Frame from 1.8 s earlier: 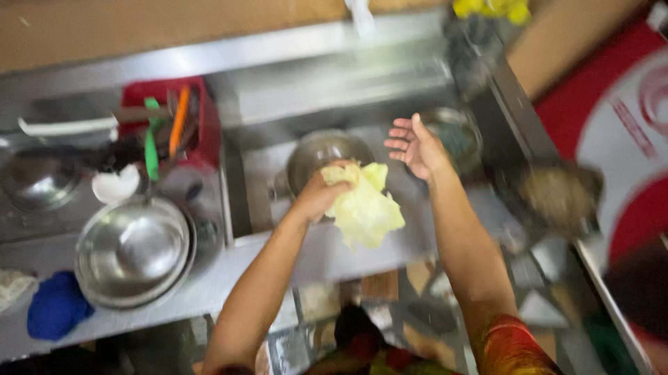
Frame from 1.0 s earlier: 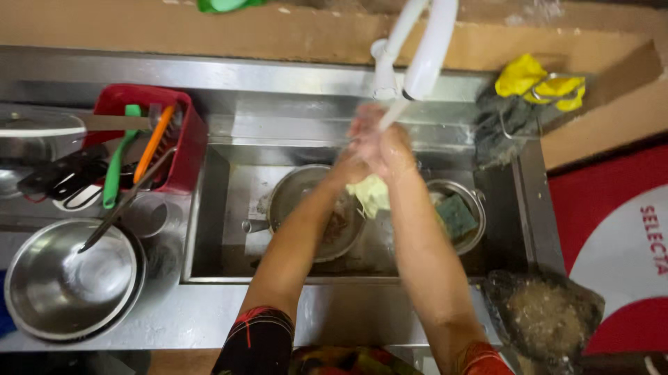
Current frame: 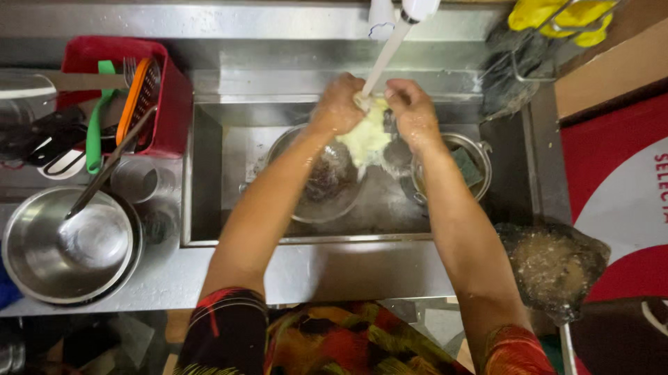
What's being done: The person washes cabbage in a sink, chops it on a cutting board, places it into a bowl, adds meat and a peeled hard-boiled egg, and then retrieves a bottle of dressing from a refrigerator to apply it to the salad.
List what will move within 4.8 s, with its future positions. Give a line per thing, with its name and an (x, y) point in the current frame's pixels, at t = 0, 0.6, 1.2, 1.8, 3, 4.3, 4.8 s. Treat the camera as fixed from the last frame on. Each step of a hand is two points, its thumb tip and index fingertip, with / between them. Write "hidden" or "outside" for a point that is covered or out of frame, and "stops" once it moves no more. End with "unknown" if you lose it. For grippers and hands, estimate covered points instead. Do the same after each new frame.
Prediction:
pale green cabbage leaves: (367, 133) (376, 130) (367, 128) (330, 144) (348, 142) (344, 139) (339, 139)
left hand: (363, 111)/(364, 94) (368, 104)/(365, 91) (349, 108)/(350, 93) (324, 123)/(323, 110) (341, 118)/(347, 106) (347, 114)/(355, 102) (342, 116)/(347, 104)
right hand: (389, 92)/(388, 85) (393, 108)/(389, 96) (392, 109)/(391, 104) (344, 127)/(348, 114) (382, 104)/(373, 106) (367, 102)/(365, 105) (369, 100)/(366, 100)

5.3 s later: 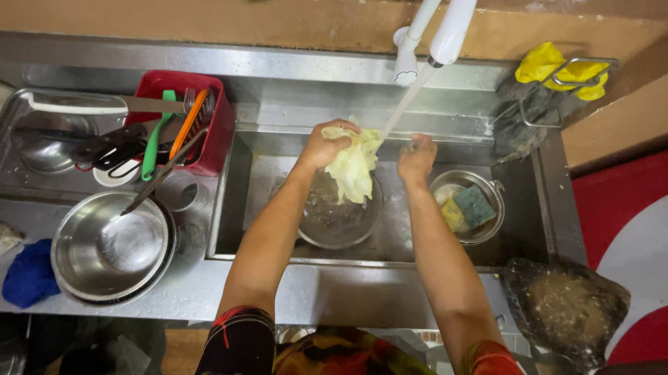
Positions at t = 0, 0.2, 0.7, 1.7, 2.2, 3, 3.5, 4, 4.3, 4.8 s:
pale green cabbage leaves: (353, 164) (357, 169) (320, 188) (277, 199) (272, 214) outside outside outside outside outside
left hand: (348, 145)/(357, 134) (354, 147)/(363, 137) (325, 185)/(330, 172) (276, 200)/(279, 183) (290, 184)/(291, 171) outside outside outside outside outside
right hand: (409, 147)/(417, 138) (380, 146)/(381, 143) (399, 120)/(396, 124) (408, 211)/(413, 207) outside outside outside outside outside outside

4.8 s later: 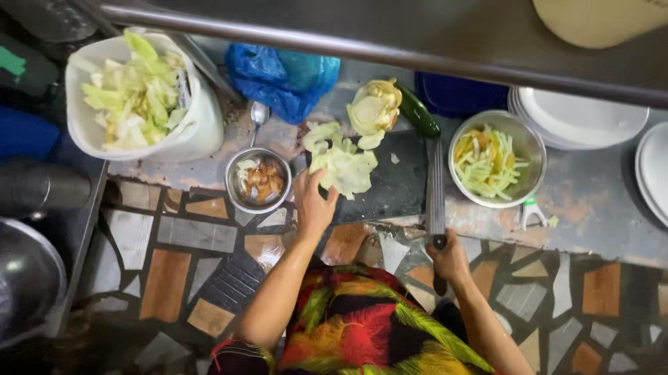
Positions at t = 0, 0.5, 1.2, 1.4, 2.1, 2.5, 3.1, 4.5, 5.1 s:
pale green cabbage leaves: (340, 160) (346, 159) (399, 180) (400, 183) (396, 184) (377, 184) (371, 187) (385, 186) (390, 177)
long black-handled kitchen knife: (437, 203) (426, 217) (415, 194) (412, 201) (396, 198) (415, 197) (387, 205) (393, 193) (386, 202)
left hand: (333, 186)/(322, 165) (336, 152)/(331, 132) (382, 170)/(374, 153) (378, 176)/(374, 168) (387, 180)/(377, 168) (373, 179)/(364, 168) (361, 182)/(354, 173) (369, 200)/(371, 189) (368, 202)/(361, 188)
right hand: (428, 242)/(441, 224) (423, 259)/(429, 264) (435, 249)/(441, 246) (432, 244)/(438, 238) (414, 249)/(417, 242) (432, 244)/(440, 244) (410, 249)/(418, 247) (414, 240)/(422, 232) (408, 246)/(417, 243)

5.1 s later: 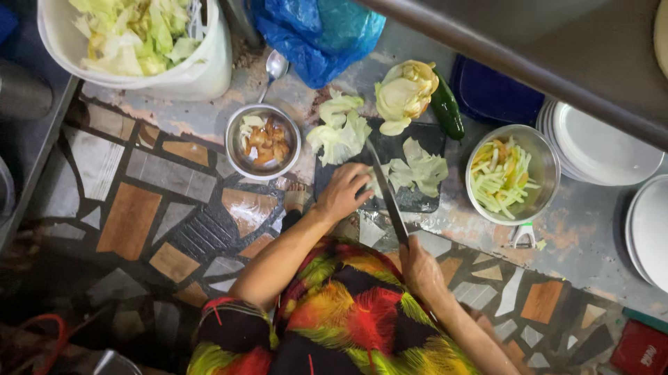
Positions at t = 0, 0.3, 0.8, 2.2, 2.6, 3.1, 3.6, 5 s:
pale green cabbage leaves: (402, 173) (412, 169) (425, 167) (405, 176) (396, 178) (395, 179) (385, 183) (344, 132)
long black-handled kitchen knife: (388, 196) (381, 189) (430, 267) (433, 214) (414, 210) (403, 190) (387, 205) (486, 246)
left hand: (373, 194)/(370, 178) (370, 191)/(371, 185) (409, 186)/(413, 168) (390, 189)/(394, 182) (382, 194)/(386, 189) (378, 200)/(379, 186) (365, 193)/(367, 188) (324, 151)/(328, 127)
right hand: (402, 245)/(410, 243) (386, 244)/(399, 240) (434, 301)/(429, 309) (438, 266)/(443, 267) (428, 266)/(433, 266) (412, 245)/(417, 244) (399, 254)/(406, 249) (469, 290)/(466, 290)

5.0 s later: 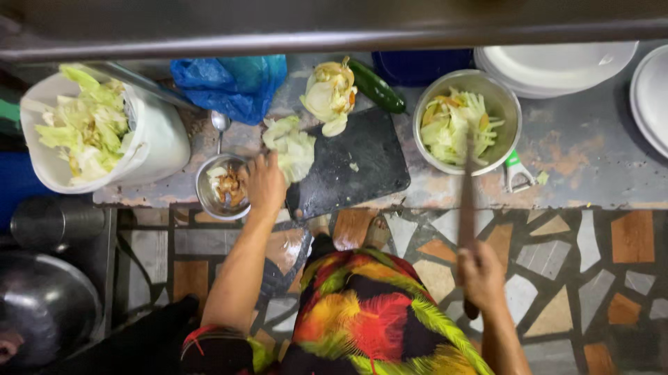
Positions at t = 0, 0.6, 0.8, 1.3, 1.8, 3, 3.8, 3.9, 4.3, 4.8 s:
pale green cabbage leaves: (290, 148) (361, 171) (362, 171) (346, 169) (357, 166) (363, 158) (476, 125) (471, 130) (281, 121) (317, 153)
long black-handled kitchen knife: (468, 200) (389, 189) (387, 192) (385, 183) (366, 178) (408, 184) (497, 199) (515, 205) (442, 194) (400, 196)
left hand: (280, 171)/(275, 150) (346, 166)/(345, 164) (346, 164)/(343, 162) (332, 167)/(329, 167) (338, 171)/(333, 169) (356, 160)/(339, 142) (462, 116)/(463, 100) (432, 119)/(433, 102) (282, 133)/(259, 121) (312, 168)/(308, 155)
right hand: (466, 250)/(465, 252) (416, 234)/(423, 232) (418, 237)/(424, 233) (406, 227)/(412, 224) (392, 218)/(395, 211) (415, 232)/(421, 229) (483, 245)/(483, 241) (500, 253)/(499, 252) (452, 241)/(453, 240) (420, 246)/(429, 250)

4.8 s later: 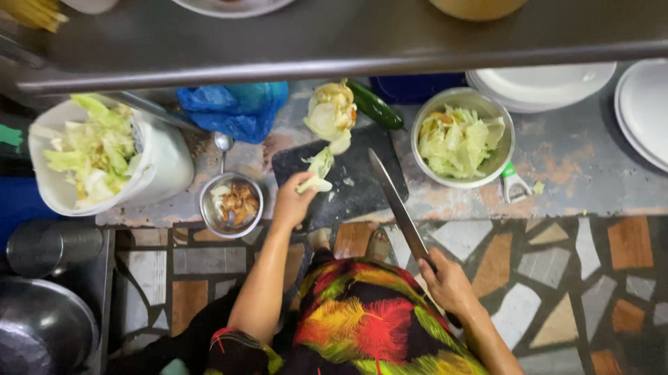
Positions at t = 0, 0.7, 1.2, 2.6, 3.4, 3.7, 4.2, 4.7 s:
pale green cabbage leaves: (317, 172) (325, 177) (326, 187) (330, 181) (329, 184) (327, 182) (350, 173) (450, 134)
long black-handled kitchen knife: (400, 210) (379, 203) (350, 216) (338, 197) (330, 207) (331, 202) (384, 214) (463, 191)
left hand: (312, 186)/(308, 173) (325, 185)/(313, 180) (329, 203)/(316, 199) (310, 200)/(303, 193) (306, 199)/(304, 196) (303, 199)/(300, 194) (366, 177)/(351, 164) (444, 136)/(435, 121)
right hand: (422, 259)/(431, 264) (402, 248)/(408, 249) (377, 254)/(378, 239) (375, 239)/(380, 234) (369, 243)/(373, 241) (363, 235)/(367, 230) (400, 244)/(398, 249) (478, 239)/(476, 231)

